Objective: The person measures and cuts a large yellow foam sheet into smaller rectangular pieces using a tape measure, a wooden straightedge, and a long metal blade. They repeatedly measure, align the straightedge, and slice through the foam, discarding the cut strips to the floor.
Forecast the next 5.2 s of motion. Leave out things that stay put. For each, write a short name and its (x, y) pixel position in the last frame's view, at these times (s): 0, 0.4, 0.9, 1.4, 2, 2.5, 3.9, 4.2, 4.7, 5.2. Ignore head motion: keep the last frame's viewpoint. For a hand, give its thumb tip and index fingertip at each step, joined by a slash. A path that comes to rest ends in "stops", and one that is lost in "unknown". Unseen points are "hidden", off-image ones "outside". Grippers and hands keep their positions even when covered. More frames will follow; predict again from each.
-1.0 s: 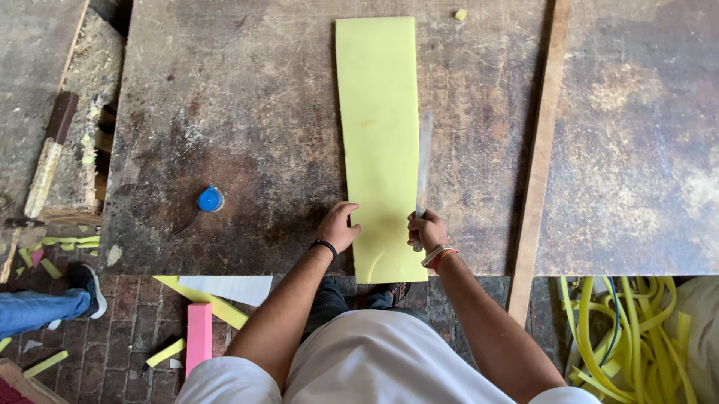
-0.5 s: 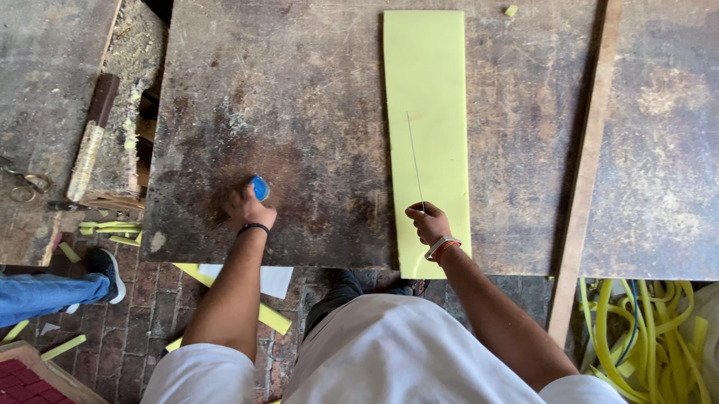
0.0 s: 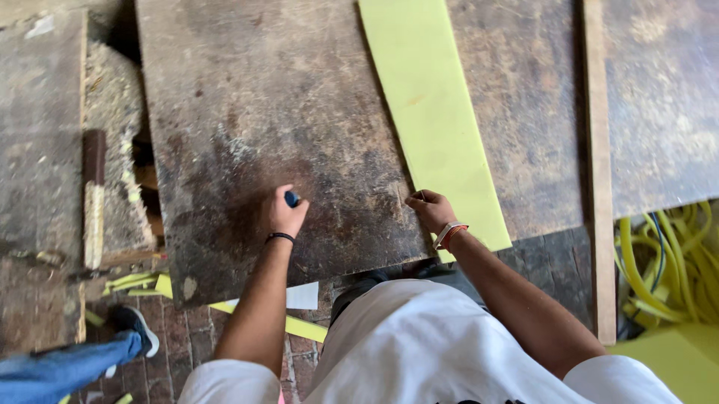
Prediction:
blue tape measure: (292, 199) (430, 198) (417, 205) (414, 208) (417, 207) (417, 207) (403, 96) stops
long metal blade: (421, 195) (466, 170) (497, 160) (511, 193) (473, 243) (472, 247) (475, 194) (463, 185) (452, 166) (455, 164)
left hand: (305, 201)/(293, 185) (447, 208)/(440, 186) (418, 210)/(415, 209) (418, 211)/(412, 208) (421, 209)/(412, 204) (421, 209)/(413, 204) (405, 96)/(403, 96) (402, 97)/(399, 96) (406, 104)/(401, 104) (406, 104)/(402, 104)
right hand: (404, 197)/(404, 199) (444, 208)/(441, 216) (476, 186)/(488, 183) (492, 212)/(499, 208) (477, 267)/(477, 241) (478, 268)/(476, 245) (471, 188)/(471, 170) (458, 180)/(459, 163) (450, 161)/(450, 144) (453, 160)/(454, 144)

